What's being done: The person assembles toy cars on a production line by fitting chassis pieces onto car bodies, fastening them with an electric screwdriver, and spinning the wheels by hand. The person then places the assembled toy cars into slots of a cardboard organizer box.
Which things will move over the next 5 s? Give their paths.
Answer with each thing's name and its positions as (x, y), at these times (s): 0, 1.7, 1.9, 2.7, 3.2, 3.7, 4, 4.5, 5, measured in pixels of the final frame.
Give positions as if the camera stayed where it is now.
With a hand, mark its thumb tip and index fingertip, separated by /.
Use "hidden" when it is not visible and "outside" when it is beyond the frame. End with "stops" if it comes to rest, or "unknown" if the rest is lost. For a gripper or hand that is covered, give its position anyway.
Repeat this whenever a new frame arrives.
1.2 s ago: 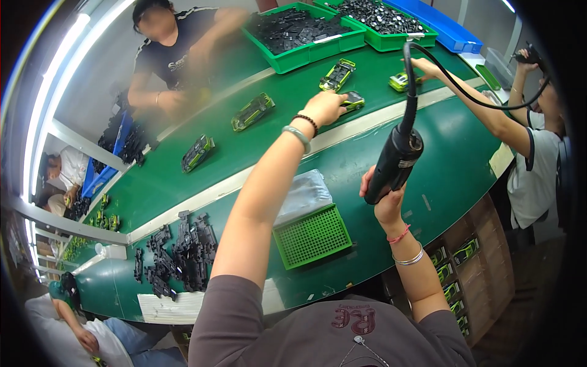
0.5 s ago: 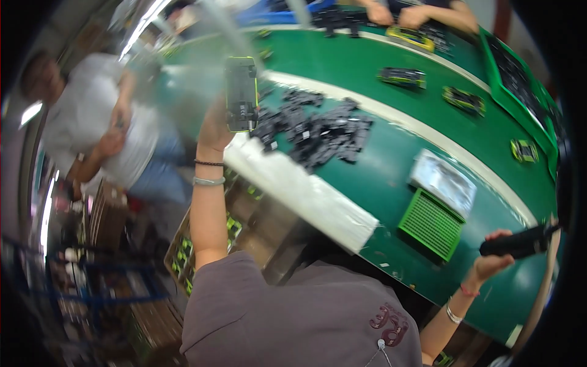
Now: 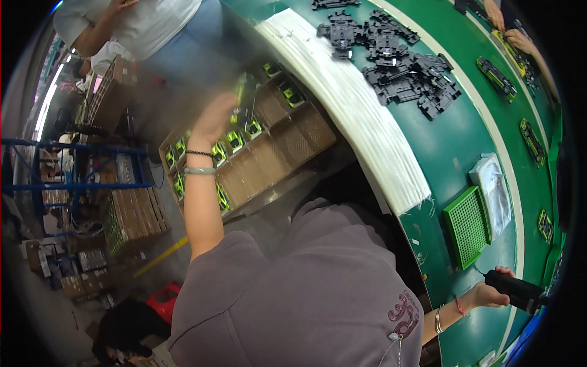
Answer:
black electric screwdriver: (515, 291) (506, 299) (506, 299) (508, 308) (503, 330) (500, 310) (500, 310) (505, 301) hidden
lime-green toy car: (496, 79) (505, 94) (521, 112) (503, 207) stops
left hand: (232, 100)/(236, 98) (493, 93)/(500, 83) (505, 108)/(510, 95) (481, 198)/(498, 192) (483, 200)/(499, 193) (484, 200)/(500, 194) (484, 200)/(500, 194) (484, 200)/(501, 195) (483, 198)/(502, 200)
right hand: (506, 306)/(509, 270) (493, 316)/(497, 278) (495, 312)/(499, 274) (492, 325)/(501, 279) (476, 358)/(509, 292) (478, 334)/(496, 266) (476, 332)/(496, 265) (485, 322)/(494, 259) unknown

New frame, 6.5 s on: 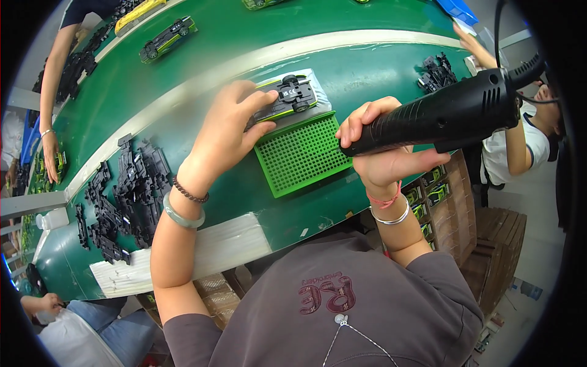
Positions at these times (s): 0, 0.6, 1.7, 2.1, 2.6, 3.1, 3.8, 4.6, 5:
black electric screwdriver: (431, 117) (421, 116) (393, 28) (235, 7) (204, 37) outside (413, 76) (421, 89) (416, 87)
lime-green toy car: (282, 99) (280, 99) (268, 103) (264, 104) (268, 106) (266, 107) (133, 78) hidden hidden
lime-green toy car: hidden hidden hidden hidden hidden hidden hidden (158, 33) (96, 102)
left hand: (266, 125)/(272, 94) (267, 124)/(271, 94) (235, 138)/(228, 93) (241, 132)/(235, 90) (242, 137)/(227, 103) (235, 137)/(230, 99) (99, 83)/(99, 54) (153, 37)/(153, 27) (93, 118)/(88, 100)
right hand: (454, 170)/(368, 117) (440, 166)/(357, 119) (470, 114)/(300, 40) (279, 37)/(207, 70) (219, 43)/(204, 90) (297, 30)/(215, 62) (393, 90)/(386, 69) (392, 85)/(394, 77) (395, 77)/(394, 77)

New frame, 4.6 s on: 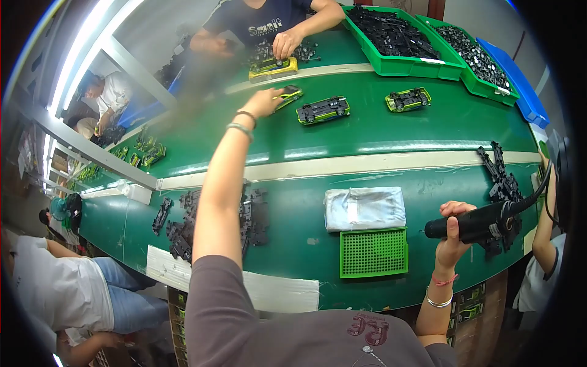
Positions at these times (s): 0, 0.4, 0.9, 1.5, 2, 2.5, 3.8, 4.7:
black electric screwdriver: (472, 223) (471, 219) (468, 201) (479, 200) (472, 210) (470, 208) (473, 209) (473, 214)
lime-green toy car: (285, 96) (217, 131) (162, 324) (245, 354) (213, 338) hidden hidden hidden
lime-green toy car: hidden hidden hidden hidden hidden hidden (278, 124) (368, 205)
left hand: (281, 99)/(282, 88) (211, 142)/(212, 125) (171, 334)/(159, 325) (243, 342)/(243, 349) (222, 338)/(223, 346) (398, 358)/(397, 338) (268, 141)/(260, 132) (357, 221)/(366, 198)
right hand: (451, 217)/(457, 209) (457, 209)/(457, 207) (461, 186)/(456, 187) (474, 186)/(464, 187) (454, 202)/(455, 201) (452, 201)/(452, 201) (449, 205)/(453, 202) (456, 235)/(445, 207)

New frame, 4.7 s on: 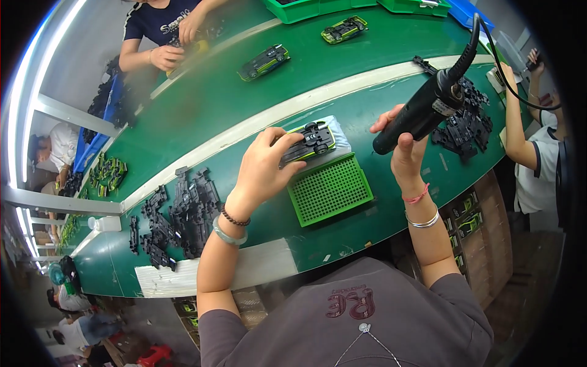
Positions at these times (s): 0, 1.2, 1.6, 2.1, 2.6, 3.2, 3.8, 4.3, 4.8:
black electric screwdriver: (419, 112) (412, 143) (406, 143) (408, 71) (362, 63) (342, 74) (429, 138) (414, 149) (405, 147)
right hand: (406, 139)/(387, 117) (436, 190)/(366, 154) (408, 199)/(354, 157) (448, 118)/(351, 82) (381, 92)/(326, 87) (358, 83)/(318, 103) (457, 185)/(364, 146) (435, 192)/(363, 159) (415, 194)/(355, 159)

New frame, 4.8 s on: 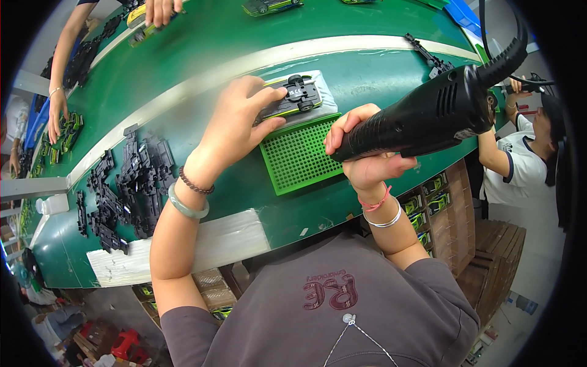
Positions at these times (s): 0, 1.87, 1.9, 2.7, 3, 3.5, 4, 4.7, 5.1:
black electric screwdriver: (415, 117) (243, 10) (244, 17) (419, 82) (414, 84) (417, 88) (416, 81) (398, 63) (368, 92)
lime-green toy car: (288, 98) (278, 101) (277, 101) (96, 74) (102, 112) hidden hidden hidden hidden
lime-green toy car: hidden hidden hidden hidden hidden (170, 23) (72, 131) (124, 212) (180, 170)
left hand: (279, 118)/(281, 92) (247, 131)/(234, 98) (247, 131)/(235, 98) (88, 68)/(83, 59) (116, 98)/(110, 91) (168, 24)/(166, 13) (78, 151)/(68, 138) (107, 231)/(114, 185) (159, 185)/(170, 147)
right hand: (425, 169)/(348, 121) (269, 32)/(225, 74) (276, 29)/(226, 72) (378, 86)/(383, 78) (374, 91)/(381, 77) (374, 96)/(381, 82) (383, 83)/(381, 73) (372, 80)/(378, 72) (380, 114)/(392, 98)

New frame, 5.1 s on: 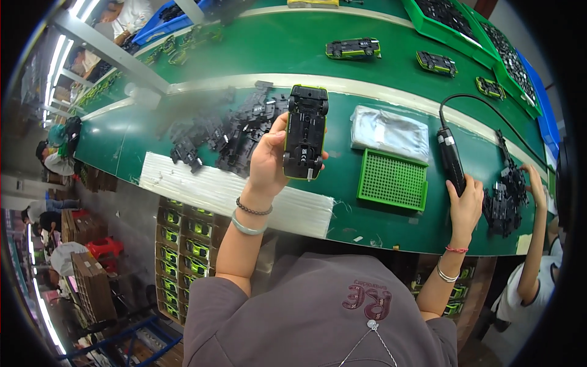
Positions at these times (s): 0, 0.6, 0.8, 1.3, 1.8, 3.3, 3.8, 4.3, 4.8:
black electric screwdriver: (451, 161) (453, 175) stops
lime-green toy car: (305, 132) (339, 138) (339, 134) (332, 135) (341, 139) (355, 158) (366, 164) (365, 163) (355, 160)
left hand: (284, 131)/(305, 112) (319, 135)/(333, 119) (324, 136)/(327, 116) (305, 133)/(326, 113) (322, 140)/(334, 119) (332, 153)/(348, 131) (347, 166)/(358, 141) (341, 157)/(353, 139) (330, 160)/(351, 137)
right hand: (452, 183)/(467, 175) (349, 189)/(356, 173) (340, 183)/(348, 168) (356, 197)/(368, 182) (360, 173)/(369, 165) (378, 165)/(389, 141) (387, 148)/(387, 137) (378, 162)/(392, 130) (369, 200)/(393, 159)

